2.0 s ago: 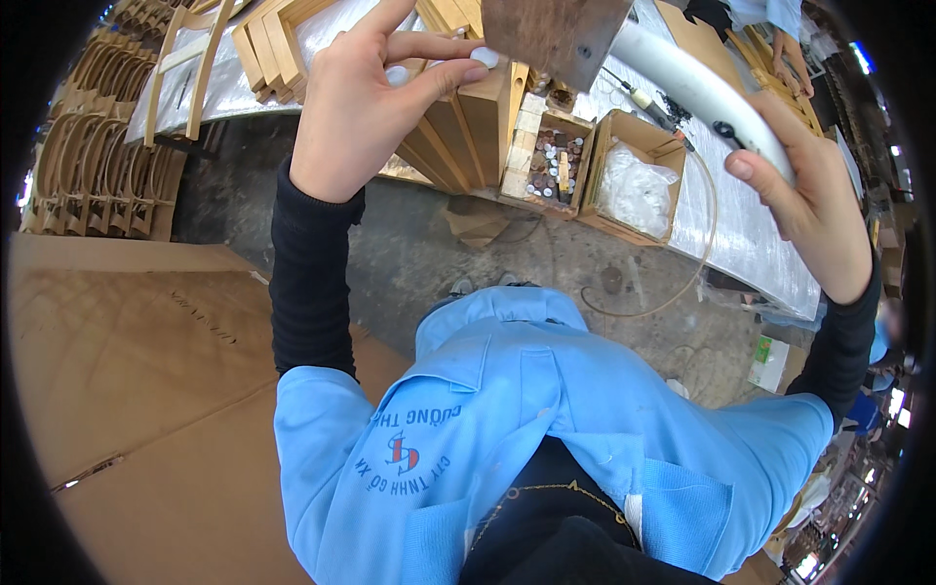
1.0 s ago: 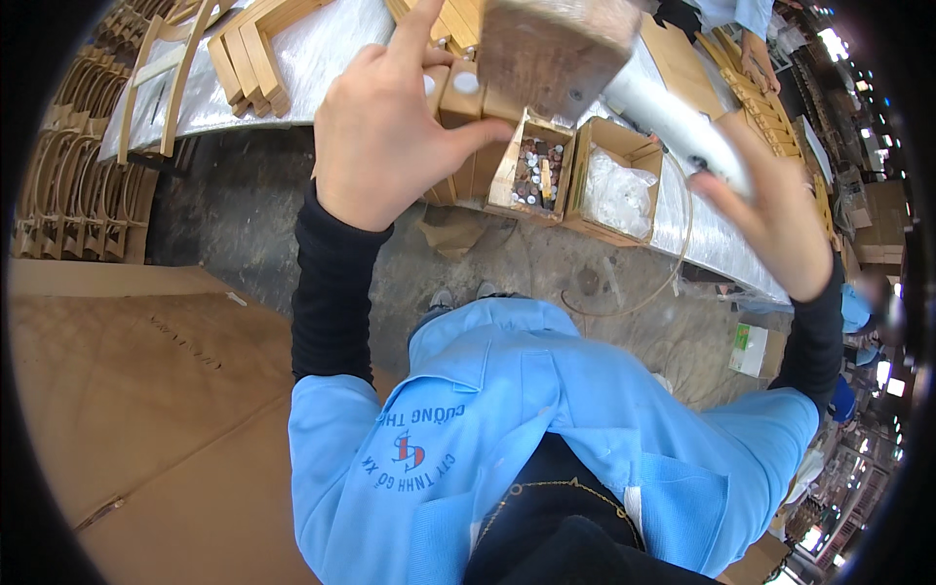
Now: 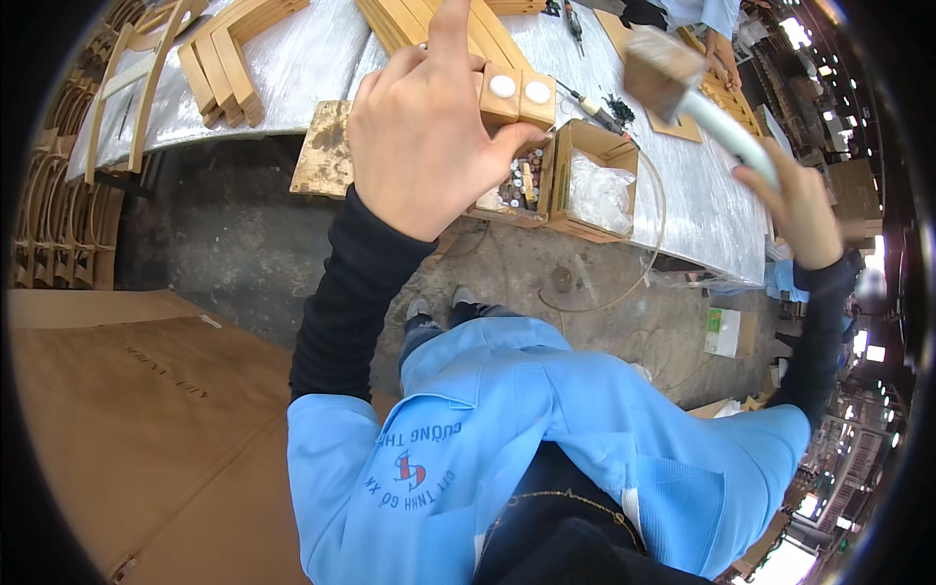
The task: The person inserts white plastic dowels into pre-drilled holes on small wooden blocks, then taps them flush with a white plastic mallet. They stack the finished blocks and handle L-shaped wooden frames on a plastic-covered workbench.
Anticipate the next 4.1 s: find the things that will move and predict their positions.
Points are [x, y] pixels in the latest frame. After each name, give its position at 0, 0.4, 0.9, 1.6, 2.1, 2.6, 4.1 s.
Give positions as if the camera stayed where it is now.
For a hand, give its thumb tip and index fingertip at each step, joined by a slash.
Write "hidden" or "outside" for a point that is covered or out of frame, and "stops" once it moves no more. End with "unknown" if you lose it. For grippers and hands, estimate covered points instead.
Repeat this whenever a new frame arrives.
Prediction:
white-handled mallet: [699, 110] [828, 246] [692, 148] [620, 188] stops
bundle of four L-shaped wooden frames: [505, 117] [505, 117] [505, 117] [505, 117] [419, 82] [429, 57] [459, 167]
red-handled toggle clamp: hidden hidden hidden [363, 125] [401, 143] [357, 145] [351, 132]
left hand: [520, 129]/outside [515, 131]/outside [539, 153]/outside [337, 200]/[289, 187] [407, 145]/[396, 123] [299, 114]/[307, 113] [437, 212]/[454, 187]
right hand: [740, 172]/[754, 164] [880, 211]/[861, 186] [700, 171]/[697, 188] [555, 73]/[526, 80] [497, 127]/[397, 130] [471, 75]/[384, 97] [397, 190]/[506, 193]

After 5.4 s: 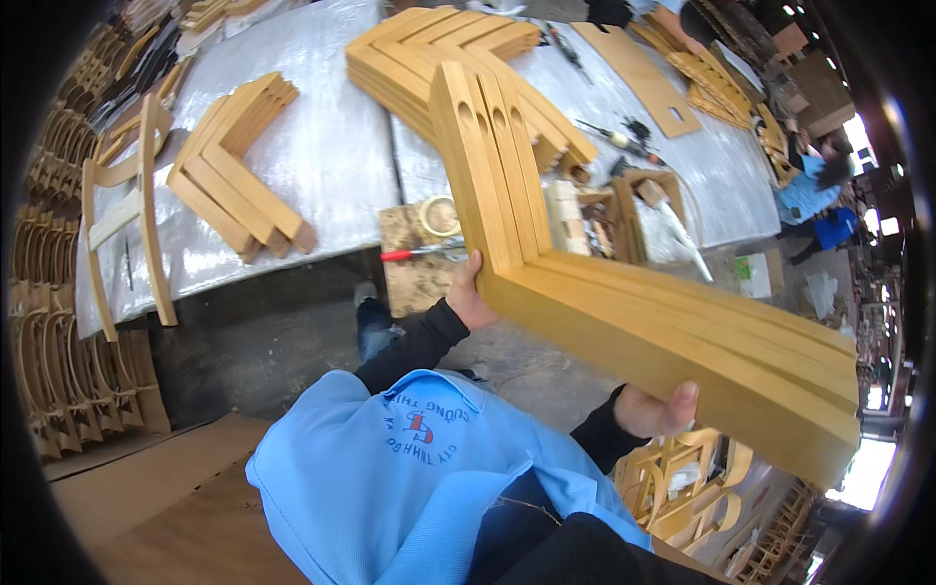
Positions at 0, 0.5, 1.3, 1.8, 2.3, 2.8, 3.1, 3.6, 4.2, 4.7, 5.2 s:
bundle of four L-shaped wooden frames: [563, 285] [283, 119] [334, 85] [339, 76] [345, 81] [356, 88] stops
left hand: [471, 249]/[521, 243] [248, 104]/[267, 106] [330, 52]/[331, 72] [333, 43]/[340, 59] [335, 49]/[341, 67] [331, 49]/[335, 59] [309, 109]/[311, 119] [349, 160]/[353, 168] [317, 180]/[331, 183] [244, 184]/[257, 182] [245, 188]/[258, 183]
right hand: [686, 403]/[715, 341] [385, 134]/[397, 125] [376, 112]/[382, 120] [377, 106]/[384, 114] [382, 109]/[387, 124] [353, 135]/[350, 147] [370, 145]/[382, 143] [572, 163]/[592, 149] [524, 160]/[534, 136] [483, 137]/[492, 97] [461, 161]/[459, 120]

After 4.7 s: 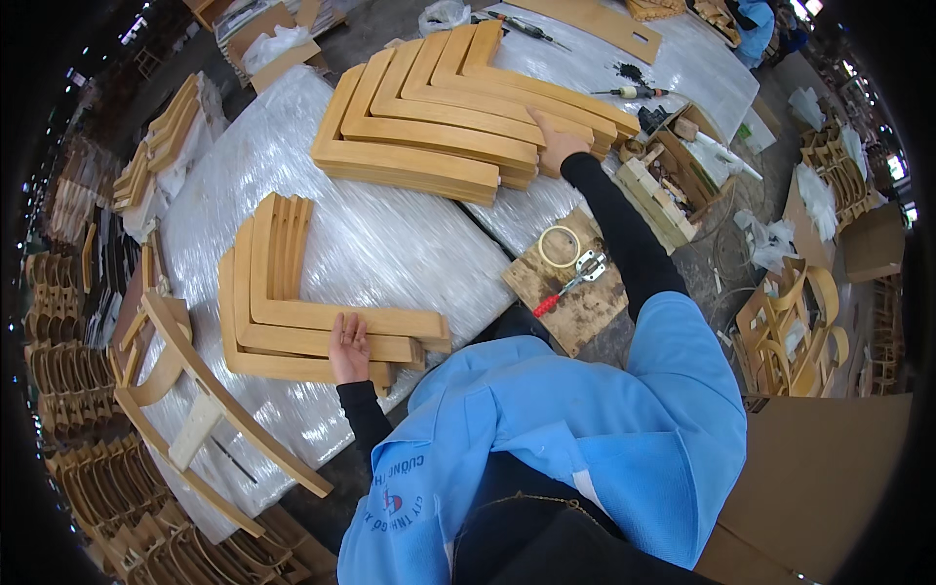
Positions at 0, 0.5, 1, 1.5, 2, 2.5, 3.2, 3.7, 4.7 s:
left hand: [335, 324]/[341, 313] [337, 327]/[343, 314] [337, 331]/[342, 316] [332, 340]/[335, 321] [331, 338]/[333, 318] [330, 339]/[331, 316] [328, 334]/[333, 312] [305, 393]/[302, 385] [336, 346]/[320, 373]
right hand: [547, 154]/[532, 112] [537, 186]/[511, 147] [578, 133]/[595, 97] [610, 147]/[608, 115] [571, 164]/[562, 135] [520, 182]/[509, 152] [423, 342]/[382, 333] [416, 374]/[381, 374] [400, 340]/[385, 304]

